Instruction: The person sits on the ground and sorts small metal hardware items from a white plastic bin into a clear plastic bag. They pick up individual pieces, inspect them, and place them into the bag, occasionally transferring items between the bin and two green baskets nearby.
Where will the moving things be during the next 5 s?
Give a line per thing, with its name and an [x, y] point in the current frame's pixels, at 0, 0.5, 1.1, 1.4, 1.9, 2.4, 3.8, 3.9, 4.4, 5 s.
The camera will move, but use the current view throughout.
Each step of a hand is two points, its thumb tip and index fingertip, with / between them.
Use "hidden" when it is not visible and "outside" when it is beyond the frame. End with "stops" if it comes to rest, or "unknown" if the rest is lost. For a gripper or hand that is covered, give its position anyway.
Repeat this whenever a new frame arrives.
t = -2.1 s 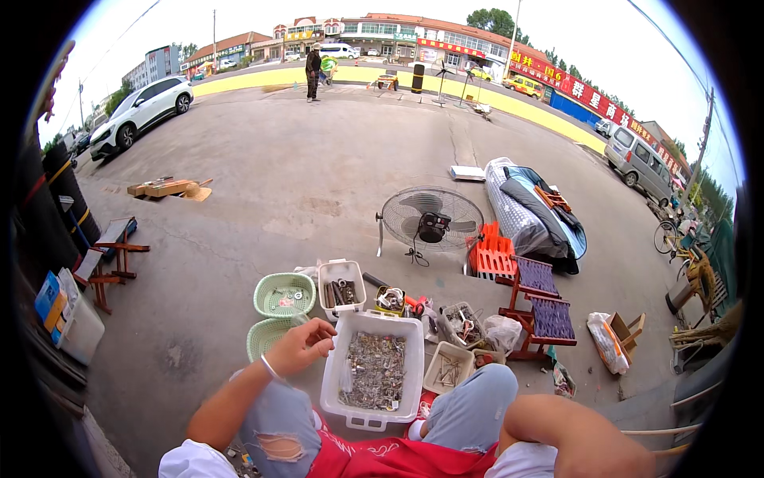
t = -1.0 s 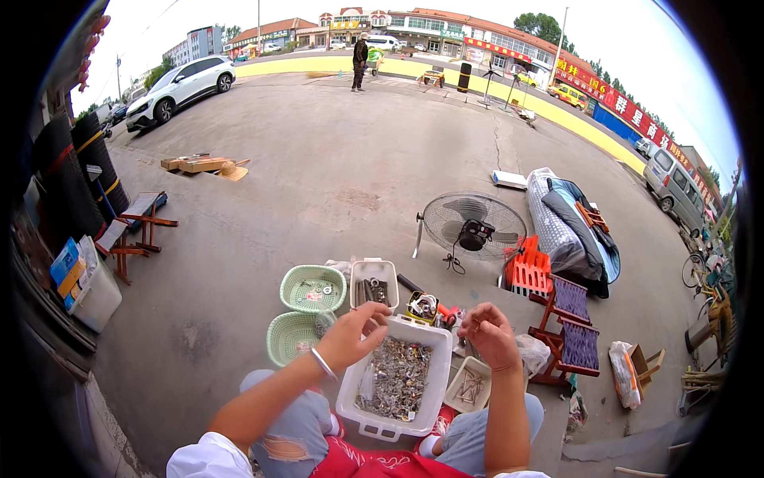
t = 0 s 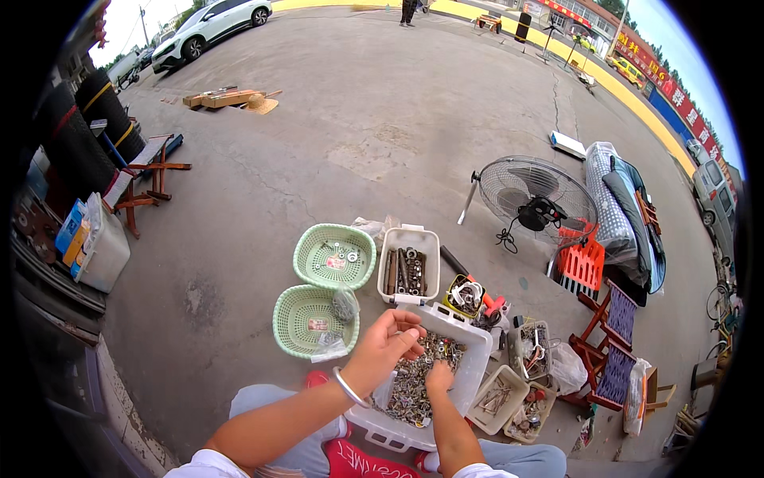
left hand: [414, 331]/[418, 322] [416, 335]/[419, 326] [422, 339]/[424, 329] [425, 343]/[426, 333] [428, 348]/[431, 338] [421, 327]/[425, 319] [415, 335]/[420, 327] [416, 334]/[421, 326] [417, 339]/[422, 332] [418, 342]/[423, 335]
right hand: [435, 369]/[437, 364] [424, 370]/[428, 370] [410, 377]/[416, 363] [403, 377]/[404, 368] [409, 377]/[408, 374] [448, 371]/[430, 372] [421, 393]/[420, 394] [419, 394]/[419, 395] [449, 376]/[453, 377] [423, 385]/[426, 386]

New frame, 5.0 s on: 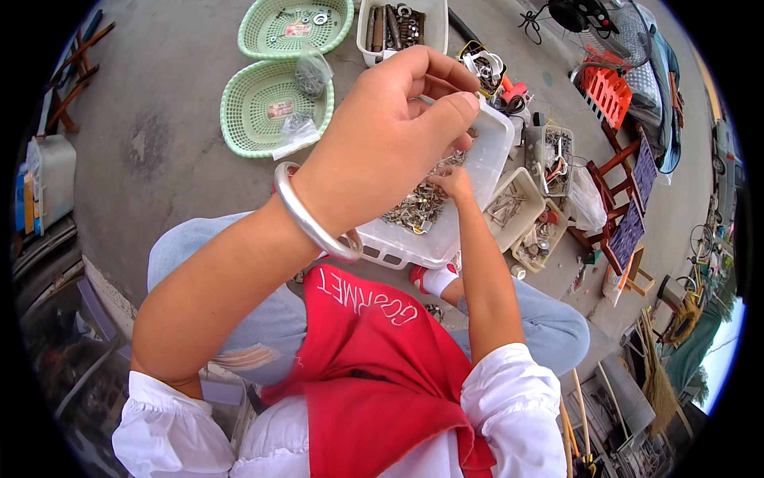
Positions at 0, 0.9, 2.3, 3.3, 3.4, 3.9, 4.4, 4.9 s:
small metal hardware piece: [431, 179] [449, 166] [332, 57] hidden hidden hidden hidden hidden
left hand: [474, 99]/[476, 91] [460, 78]/[460, 73] [469, 171]/[467, 152] [446, 105]/[451, 96] [445, 99]/[451, 93] [443, 101]/[450, 94] [435, 91]/[443, 86] [430, 79]/[434, 73]
right hand: [431, 180]/[434, 181] [451, 160]/[449, 166] [349, 66]/[333, 54] [446, 172]/[444, 163] [448, 172]/[449, 165] [434, 195]/[438, 187] [436, 188]/[438, 184] [395, 165]/[399, 155]

